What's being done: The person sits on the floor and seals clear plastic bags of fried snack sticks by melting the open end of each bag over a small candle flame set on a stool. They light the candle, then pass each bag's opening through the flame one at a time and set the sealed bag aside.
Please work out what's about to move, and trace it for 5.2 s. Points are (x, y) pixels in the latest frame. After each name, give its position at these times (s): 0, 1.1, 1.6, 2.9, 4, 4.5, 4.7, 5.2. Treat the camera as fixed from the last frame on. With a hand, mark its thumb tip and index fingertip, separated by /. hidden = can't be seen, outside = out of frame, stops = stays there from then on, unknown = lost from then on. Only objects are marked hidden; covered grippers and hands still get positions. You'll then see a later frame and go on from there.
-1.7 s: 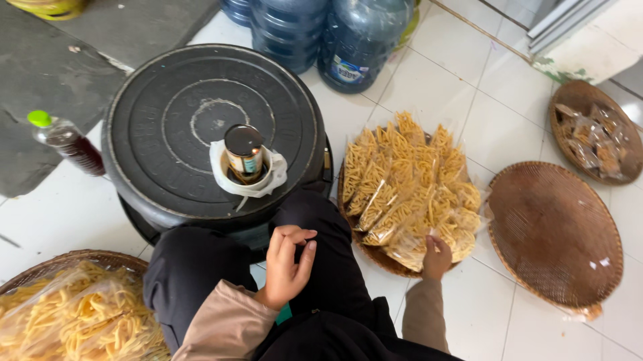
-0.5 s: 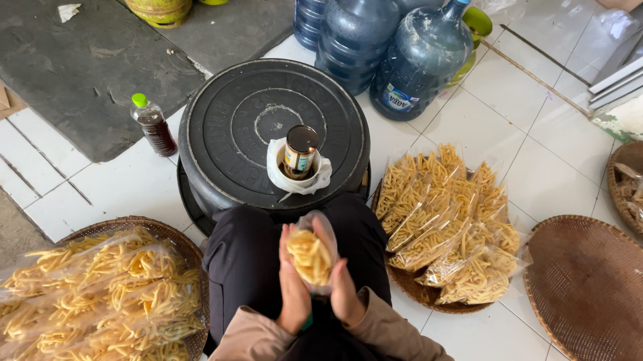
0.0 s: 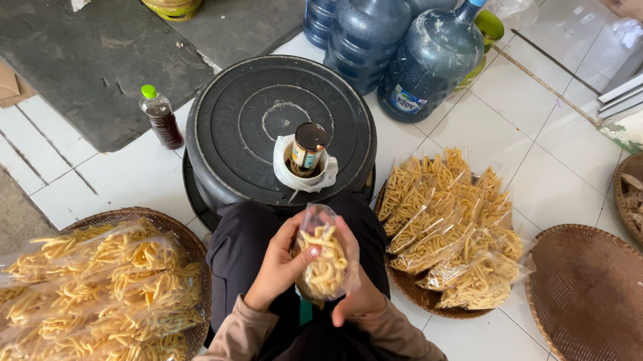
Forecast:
clear plastic bag of fried snack sticks: (323, 257) (332, 286) (330, 282) (325, 285) (312, 287) (309, 285) (310, 285) (313, 280)
left hand: (320, 249)/(314, 212) (315, 264)/(315, 255) (309, 250)/(310, 249) (293, 255)/(288, 233) (289, 259)/(289, 244) (288, 253)/(286, 246) (286, 249)/(286, 244) (309, 241)/(308, 232)
right hand: (349, 307)/(338, 220) (380, 254)/(377, 260) (369, 252)/(375, 218) (357, 248)/(352, 234) (343, 252)/(335, 229) (341, 249)/(341, 239) (342, 244)/(344, 241) (334, 240)/(339, 236)

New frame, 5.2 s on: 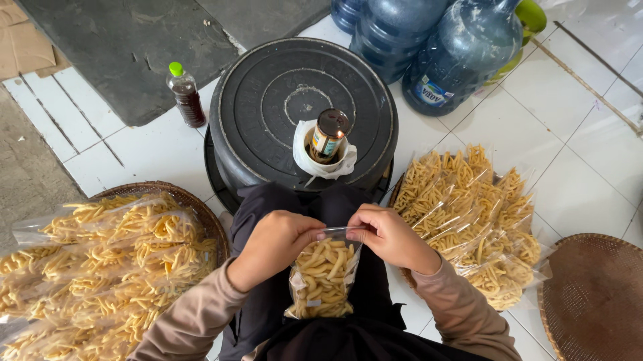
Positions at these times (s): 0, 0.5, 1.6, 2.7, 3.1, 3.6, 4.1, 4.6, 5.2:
clear plastic bag of fried snack sticks: (323, 275) (324, 275) (322, 263) (328, 276) (317, 278) (304, 278) (329, 258) (357, 227) (357, 206)
left hand: (323, 236)/(322, 227) (323, 230)/(323, 228) (319, 226)/(326, 220) (331, 250)/(327, 242) (320, 242)/(320, 237) (312, 240)/(307, 238) (323, 220)/(319, 219) (336, 179)/(336, 176) (330, 159)/(328, 162)
right hand: (347, 237)/(352, 232) (342, 238)/(347, 229) (329, 225)/(332, 223) (333, 243)/(338, 239) (330, 247)/(332, 239) (316, 244)/(318, 238) (344, 207)/(346, 210) (340, 180)/(340, 179) (349, 155)/(348, 159)

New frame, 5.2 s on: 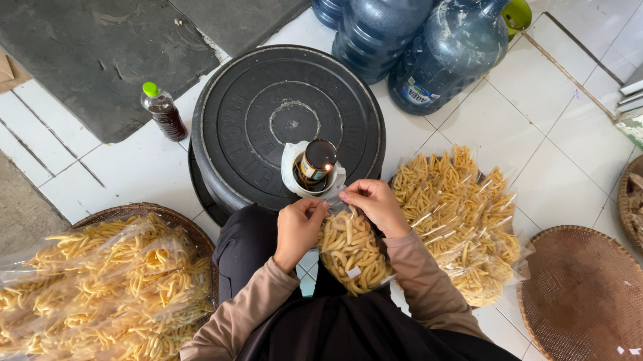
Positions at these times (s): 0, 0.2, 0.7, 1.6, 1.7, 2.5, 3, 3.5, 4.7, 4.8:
clear plastic bag of fried snack sticks: (353, 247) (353, 244) (349, 233) (347, 228) (346, 228) (350, 223) (352, 222) stops
left hand: (325, 203)/(323, 203) (323, 199)/(322, 200) (315, 190)/(316, 194) (314, 184)/(315, 189) (314, 184)/(315, 188) (318, 177)/(321, 184) stops
right hand: (343, 195)/(342, 198) (341, 185)/(339, 189) (333, 175)/(331, 178) (333, 172)/(332, 175) (334, 171)/(332, 174) (337, 164)/(335, 166) (340, 163)/(338, 167) (338, 164)/(338, 167) (343, 163)/(342, 165) (344, 162)/(343, 164)

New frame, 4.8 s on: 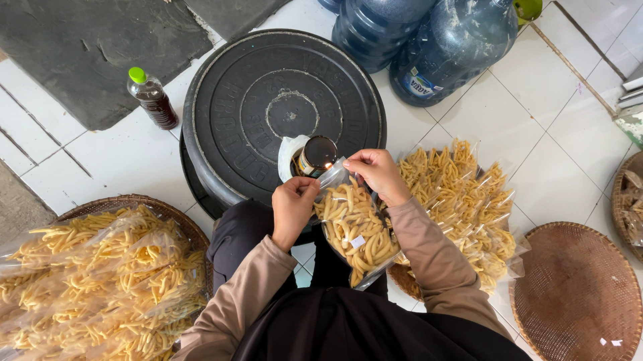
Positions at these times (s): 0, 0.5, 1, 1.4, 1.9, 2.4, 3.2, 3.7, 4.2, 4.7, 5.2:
clear plastic bag of fried snack sticks: (356, 226) (355, 226) (357, 224) (357, 223) (358, 221) (359, 220) (362, 216) (364, 214) (367, 213) (372, 212) (376, 212)
left hand: (317, 182)/(315, 183) (317, 182)/(315, 182) (318, 180)/(303, 175) (318, 180)/(302, 173) (316, 180)/(300, 173) (314, 179)/(299, 173) (314, 177)/(297, 170) (315, 177)/(297, 167) (317, 177)/(298, 170) (321, 177)/(302, 171) (325, 173)/(303, 174)
right hand: (344, 162)/(343, 164) (346, 163)/(344, 166) (349, 161)/(347, 163) (350, 160)/(349, 162) (353, 157)/(352, 159) (354, 156)/(354, 156) (359, 150)/(359, 151) (363, 148)/(363, 149) (368, 148)/(367, 149) (375, 149)/(374, 150) (380, 148)/(379, 149)

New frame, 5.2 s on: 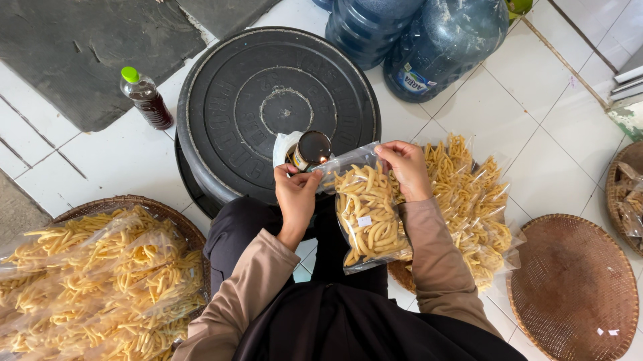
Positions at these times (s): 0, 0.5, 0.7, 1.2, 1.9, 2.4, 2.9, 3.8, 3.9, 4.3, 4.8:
left hand: (318, 170)/(296, 170) (322, 166)/(300, 172) (323, 166)/(302, 171) (326, 163)/(305, 168) (330, 166)/(310, 171) (329, 165)/(308, 171) (328, 165)/(307, 170) (321, 168)/(300, 173) (320, 168)/(299, 173) (316, 168)/(296, 174) (312, 171)/(292, 176)
right hand: (373, 143)/(373, 145) (381, 144)/(378, 145) (383, 143)/(381, 144) (385, 142)/(384, 143) (391, 145)/(389, 145) (390, 143)/(389, 144) (389, 143)/(387, 143) (379, 142)/(378, 143) (378, 143)/(377, 143) (374, 143)/(373, 143) (371, 144)/(370, 146)

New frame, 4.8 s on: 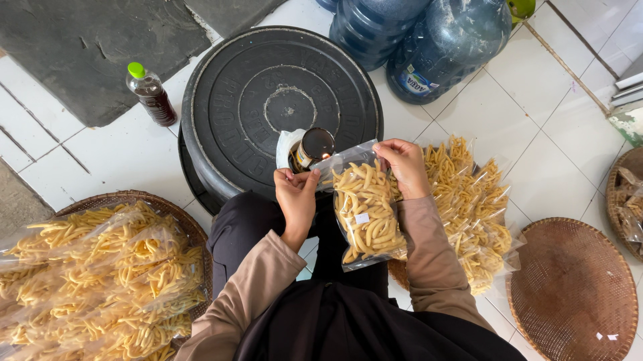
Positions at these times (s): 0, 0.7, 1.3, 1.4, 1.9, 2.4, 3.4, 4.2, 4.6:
clear plastic bag of fried snack sticks: (367, 208) (360, 211) (353, 215) (353, 215) (350, 216) (349, 218) (352, 215) (347, 217) (345, 219)
left hand: (314, 169)/(294, 174) (307, 173)/(287, 179) (300, 175)/(281, 181) (298, 177)/(279, 183) (296, 180)/(277, 187) (295, 181)/(277, 188) (301, 174)/(281, 178) (295, 178)/(274, 183) (292, 180)/(272, 185)
right hand: (372, 142)/(372, 144) (366, 144)/(365, 146) (358, 147)/(357, 147) (356, 148)/(356, 149) (354, 150)/(352, 151) (353, 152)/(352, 153) (359, 148)/(358, 151) (349, 149)/(348, 151) (346, 151)/(346, 152)

